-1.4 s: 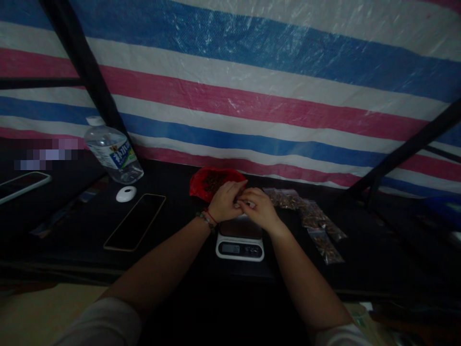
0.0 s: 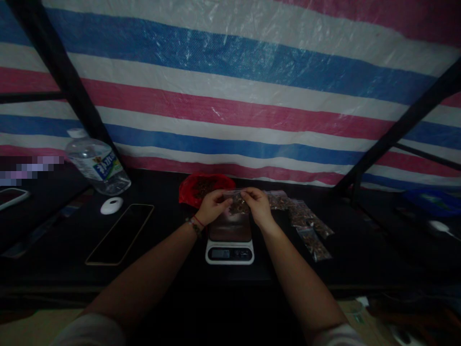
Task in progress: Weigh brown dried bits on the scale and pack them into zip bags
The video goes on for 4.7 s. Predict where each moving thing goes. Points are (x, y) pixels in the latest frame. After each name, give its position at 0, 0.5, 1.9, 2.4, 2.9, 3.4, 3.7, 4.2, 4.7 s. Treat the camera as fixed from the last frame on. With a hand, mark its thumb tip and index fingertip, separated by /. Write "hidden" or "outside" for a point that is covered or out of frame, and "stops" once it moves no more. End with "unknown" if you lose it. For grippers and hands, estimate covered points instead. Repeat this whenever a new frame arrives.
small clear zip bag: (236, 202) (236, 203) (234, 205) (233, 207) (234, 206) (236, 199) (230, 189) (241, 186) (275, 211)
left hand: (232, 200)/(233, 196) (230, 195)/(229, 195) (231, 197)/(230, 198) (234, 202)/(232, 203) (230, 198)/(229, 200) (234, 206)/(234, 204) (231, 200)/(233, 196) (225, 195)/(227, 192) (208, 189)/(211, 186)
right hand: (241, 193)/(240, 193) (242, 193)/(240, 194) (239, 198)/(239, 199) (236, 200)/(235, 203) (237, 197)/(238, 201) (246, 192)/(241, 191) (233, 201)/(235, 202) (243, 192)/(242, 189) (282, 210)/(282, 206)

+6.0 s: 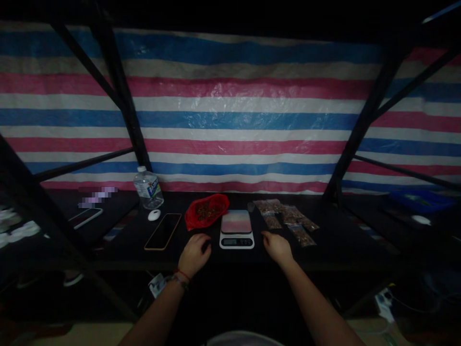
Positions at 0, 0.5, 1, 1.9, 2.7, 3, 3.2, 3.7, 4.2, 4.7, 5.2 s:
left hand: (209, 244)/(211, 239) (210, 246)/(214, 242) (210, 245)/(214, 241) (211, 244)/(214, 245) (210, 246)/(211, 248) (210, 245)/(211, 248) (209, 245)/(211, 247) (209, 245)/(211, 247) (210, 244)/(212, 246) (214, 244)/(216, 245) (217, 245)/(219, 246)

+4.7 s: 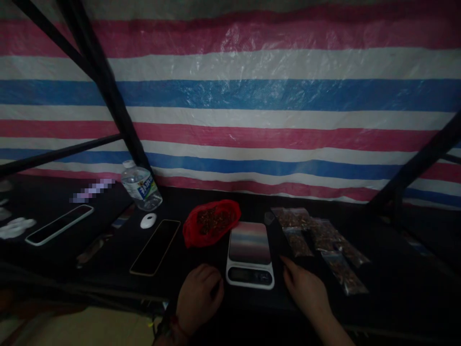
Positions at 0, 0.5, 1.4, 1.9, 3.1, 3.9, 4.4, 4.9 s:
small clear zip bag: (297, 242) (297, 242) (290, 240) (250, 283) (244, 292) (240, 293) (252, 268) (245, 244)
red plastic bag of brown dried bits: (212, 221) (212, 221) (212, 221) (212, 221) (212, 221) (212, 221) (210, 222) (207, 238)
left hand: (216, 279)/(220, 280) (220, 280)/(223, 280) (219, 283)/(223, 283) (244, 279)/(241, 284) (239, 293)/(240, 303) (229, 277)/(233, 278) (202, 251)/(208, 246) (219, 273)/(223, 273)
right hand: (285, 270)/(279, 257) (286, 270)/(280, 258) (295, 250)/(295, 232) (265, 291)/(251, 268) (249, 294)/(250, 307) (252, 296)/(248, 275) (265, 266)/(266, 258) (254, 254)/(256, 245)

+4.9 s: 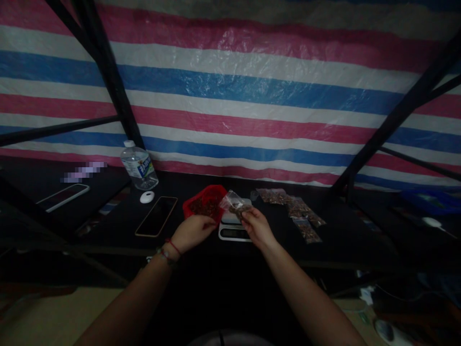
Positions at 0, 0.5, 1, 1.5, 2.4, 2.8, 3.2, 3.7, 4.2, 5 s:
small clear zip bag: (236, 205) (213, 205) (207, 207) (214, 207) (276, 223) stops
small clear zip bag: (306, 231) (306, 231) (306, 231) (306, 231) (306, 231) (307, 226) (269, 224) (233, 237) (235, 246) (240, 252)
left hand: (216, 227)/(218, 229) (194, 207)/(197, 207) (194, 207)/(195, 202) (204, 210)/(201, 197) (214, 223)/(216, 219) (213, 222)/(215, 218) (230, 234)/(232, 233) (232, 236)/(231, 243) (238, 243)/(236, 251) (239, 249)/(235, 260)
right hand: (243, 214)/(244, 209) (220, 199)/(216, 198) (216, 197)/(212, 197) (228, 201)/(229, 200) (291, 227)/(290, 227) (303, 230)/(311, 224) (269, 231)/(267, 213) (241, 242)/(227, 225) (233, 253)/(239, 256) (239, 250)/(237, 264)

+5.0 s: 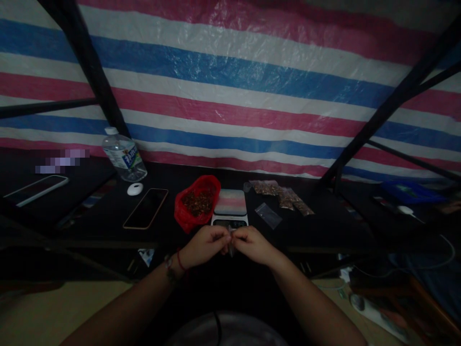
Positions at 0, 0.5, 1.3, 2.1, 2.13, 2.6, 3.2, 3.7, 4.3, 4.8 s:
small clear zip bag: (231, 241) (227, 233) (204, 205) (197, 195) (197, 195) (197, 190) (212, 204) (248, 225) (269, 213) (272, 214)
left hand: (231, 238)/(227, 250) (219, 232)/(220, 239) (189, 199)/(191, 196) (197, 220)/(201, 221) (196, 217)/(201, 218) (203, 215)/(199, 219) (209, 214)/(206, 199) (239, 227)/(240, 216) (260, 207)/(259, 206) (262, 207)/(261, 204)
right hand: (230, 240)/(229, 253) (235, 233)/(242, 240) (219, 208)/(219, 203) (206, 186)/(203, 187) (206, 185)/(203, 186) (207, 183)/(204, 184) (226, 201)/(231, 199) (255, 218)/(254, 212) (276, 214)/(276, 208) (286, 197)/(287, 194)

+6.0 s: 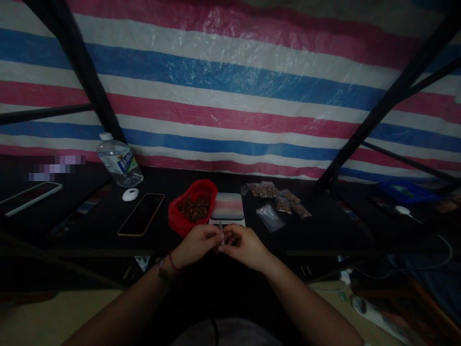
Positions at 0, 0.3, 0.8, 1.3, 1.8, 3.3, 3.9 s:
small clear zip bag: (223, 235) (225, 235) (222, 237) (225, 240) (226, 236) (197, 199) (202, 204)
left hand: (225, 236)/(222, 245) (227, 237)/(224, 248) (224, 236)/(224, 244) (226, 239)/(222, 250) (219, 239)/(218, 249) (189, 218)/(190, 219) (197, 211)/(190, 190)
right hand: (219, 250)/(219, 238) (224, 244)/(218, 240) (221, 249)/(215, 235) (228, 239)/(222, 246) (236, 235)/(239, 243) (206, 188)/(202, 189) (217, 195)/(213, 193)

